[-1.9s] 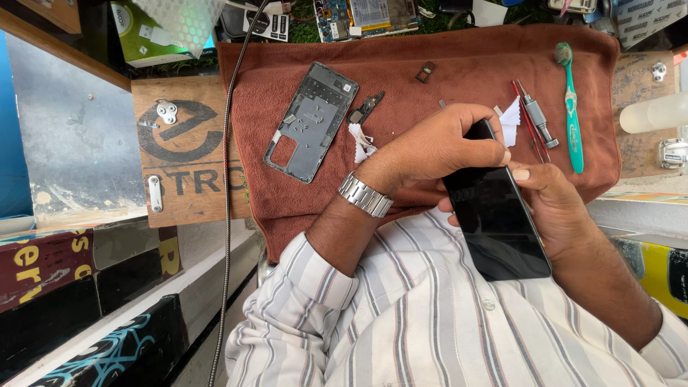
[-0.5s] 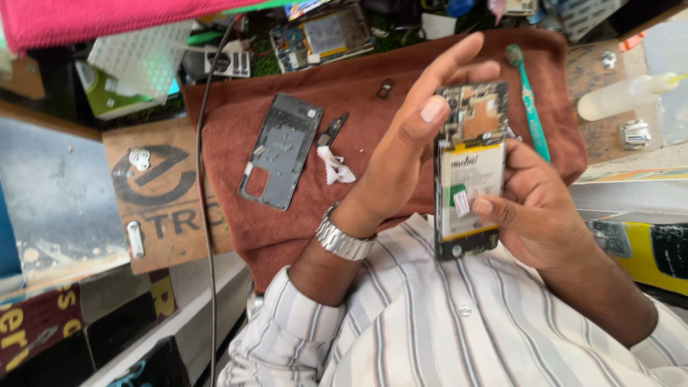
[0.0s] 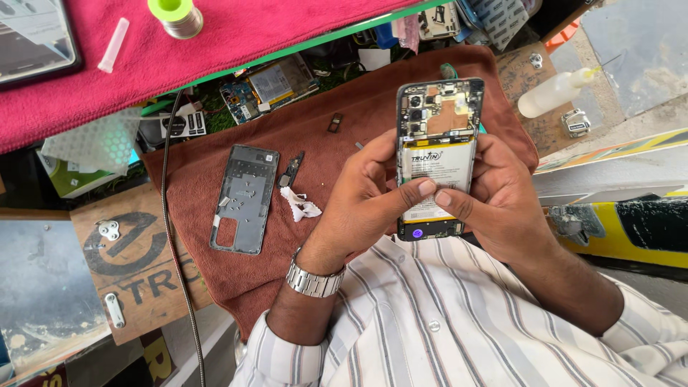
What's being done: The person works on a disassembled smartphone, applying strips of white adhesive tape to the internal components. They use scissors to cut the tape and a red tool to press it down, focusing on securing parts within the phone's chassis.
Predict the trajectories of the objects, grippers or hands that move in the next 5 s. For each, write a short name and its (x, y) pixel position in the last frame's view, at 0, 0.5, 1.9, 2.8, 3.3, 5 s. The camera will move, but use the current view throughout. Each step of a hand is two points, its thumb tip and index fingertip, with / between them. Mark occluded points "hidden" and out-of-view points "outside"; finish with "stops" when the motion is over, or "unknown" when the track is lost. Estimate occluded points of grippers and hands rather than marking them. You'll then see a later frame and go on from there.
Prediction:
opened black smartphone: (437, 159) (416, 142) (413, 146) (341, 213) (348, 209) (341, 207)
white phone battery with yellow edges: (436, 181) (422, 165) (417, 166) (337, 227) (342, 220) (336, 220)
left hand: (433, 185)/(435, 130) (385, 145)/(406, 118) (403, 151)/(403, 120) (348, 200)/(344, 194) (349, 195)/(344, 182) (361, 183)/(347, 166)
right hand: (446, 194)/(450, 146) (452, 188)/(442, 161) (445, 180)/(427, 160) (398, 188)/(401, 173) (400, 180)/(405, 173) outside

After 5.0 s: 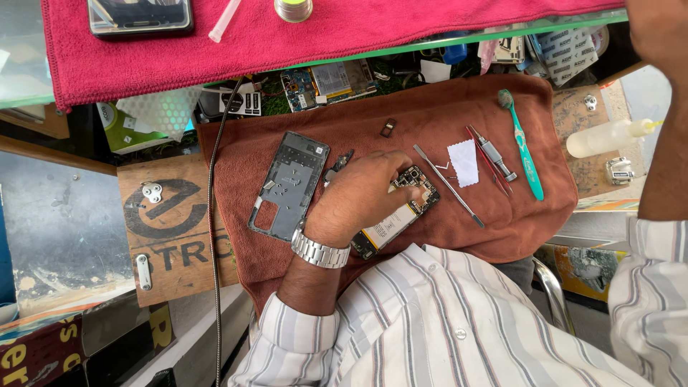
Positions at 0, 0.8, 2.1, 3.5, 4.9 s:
opened black smartphone: (392, 212) (438, 226) (401, 208) (391, 213) (411, 210)
thin white tape roll: hidden (489, 202) (505, 118) (490, 127) (490, 127)
left hand: (418, 192)/(405, 173) (481, 190)/(491, 175) (396, 186)/(386, 176) (383, 181)/(378, 182) (434, 205)/(429, 165)
right hand: (612, 17)/outside (524, 208)/(500, 196) (489, 151)/(489, 140) (421, 209)/(415, 196) (423, 202)/(418, 212)

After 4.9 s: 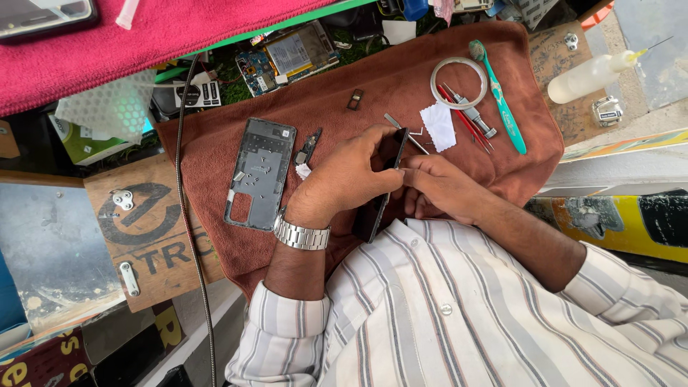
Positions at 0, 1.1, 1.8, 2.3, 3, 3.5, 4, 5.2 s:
opened black smartphone: (385, 185) (385, 185) (381, 185) (379, 185) (348, 174) (368, 171) (370, 170) (374, 166)
white phone battery with yellow edges: hidden hidden hidden hidden (391, 190) (510, 84) (507, 93) (506, 92)
left hand: (404, 177)/(397, 135) (402, 180)/(394, 136) (394, 175)/(391, 135) (395, 175)/(389, 135) (347, 143)/(346, 143) (364, 151)/(373, 132) (352, 159)/(354, 136) (349, 170)/(349, 146)
right hand: (399, 174)/(396, 186) (404, 172)/(403, 171) (385, 222)/(384, 158) (380, 231)/(384, 166) (394, 199)/(386, 179) (513, 82)/(512, 59) (503, 104)/(532, 65) (437, 141)/(458, 127)

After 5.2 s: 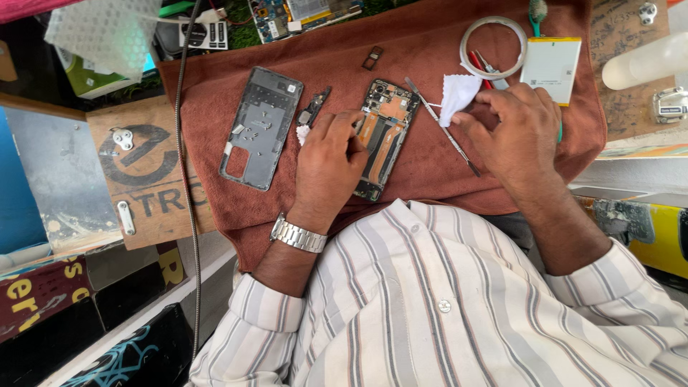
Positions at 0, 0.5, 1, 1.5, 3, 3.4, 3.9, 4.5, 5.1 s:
opened black smartphone: (382, 140) (383, 142) (378, 145) (371, 132) stops
small flat metal blade: hidden hidden (492, 114) (427, 139) (379, 131) (368, 124) (363, 127) (360, 136) (366, 133)
left hand: (355, 141)/(358, 114) (359, 143)/(359, 121) (359, 134)/(350, 128) (351, 135)/(345, 140) stops
right hand: (457, 121)/(483, 108) (465, 115)/(479, 109) (506, 129)/(499, 113) (435, 118)/(425, 117) (382, 134)/(379, 126) (371, 136)/(368, 114) (366, 139)/(363, 118) (366, 147)/(362, 129) (372, 145)/(366, 128)

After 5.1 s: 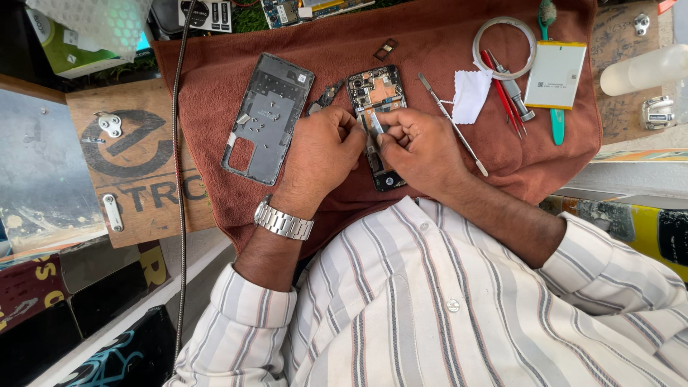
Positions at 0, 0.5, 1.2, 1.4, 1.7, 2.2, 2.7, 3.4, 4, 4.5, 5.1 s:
small flat metal blade: (376, 127) (378, 123) (382, 121) (378, 121) (375, 125) (379, 139) (381, 125) (376, 128) (373, 111) (368, 111) (468, 108)
left hand: (363, 130)/(355, 135) (365, 135)/(360, 118) (360, 131)/(362, 121) (360, 131)/(362, 121) (359, 126)/(361, 122) (362, 127)/(363, 124) (367, 132)/(366, 121) (347, 97)/(342, 94) (338, 97)/(343, 93) (339, 104)/(343, 89) (335, 103)/(338, 121)
right hand: (383, 139)/(376, 122) (382, 139)/(376, 120) (386, 138)/(385, 116) (383, 139)/(379, 120) (379, 138)/(374, 124) (378, 138)/(376, 128) (382, 133)/(378, 121) (381, 134)/(376, 119) (375, 119)/(373, 103) (370, 121)/(366, 105) (469, 118)/(474, 90)

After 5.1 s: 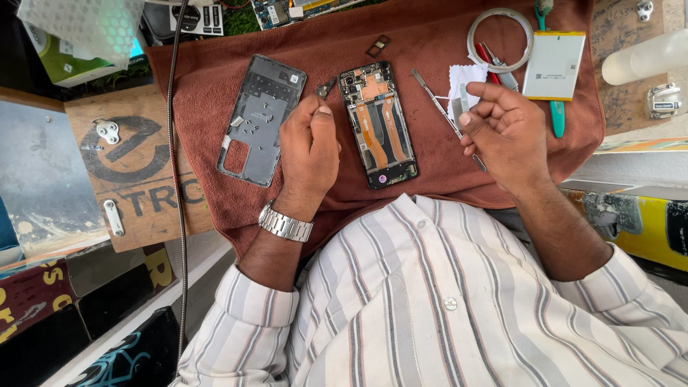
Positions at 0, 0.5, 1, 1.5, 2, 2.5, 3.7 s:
thin white tape roll: (500, 40) (500, 40) (500, 40) (500, 40) (500, 40) (500, 40) (520, 27)
small flat metal blade: (460, 108) (448, 111) (432, 116) (429, 116) (424, 120) (429, 118) (480, 117)
left hand: (327, 107)/(331, 124) (359, 170)/(357, 162) (360, 175)/(370, 163) (362, 176)/(375, 163) (365, 178)/(371, 171) (348, 136)/(351, 137) (408, 148)/(412, 127)
right hand: (464, 117)/(468, 88) (451, 119)/(450, 97) (437, 126)/(436, 104) (434, 125)/(433, 104) (431, 128)/(429, 108) (433, 126)/(433, 104) (505, 69)/(506, 59)

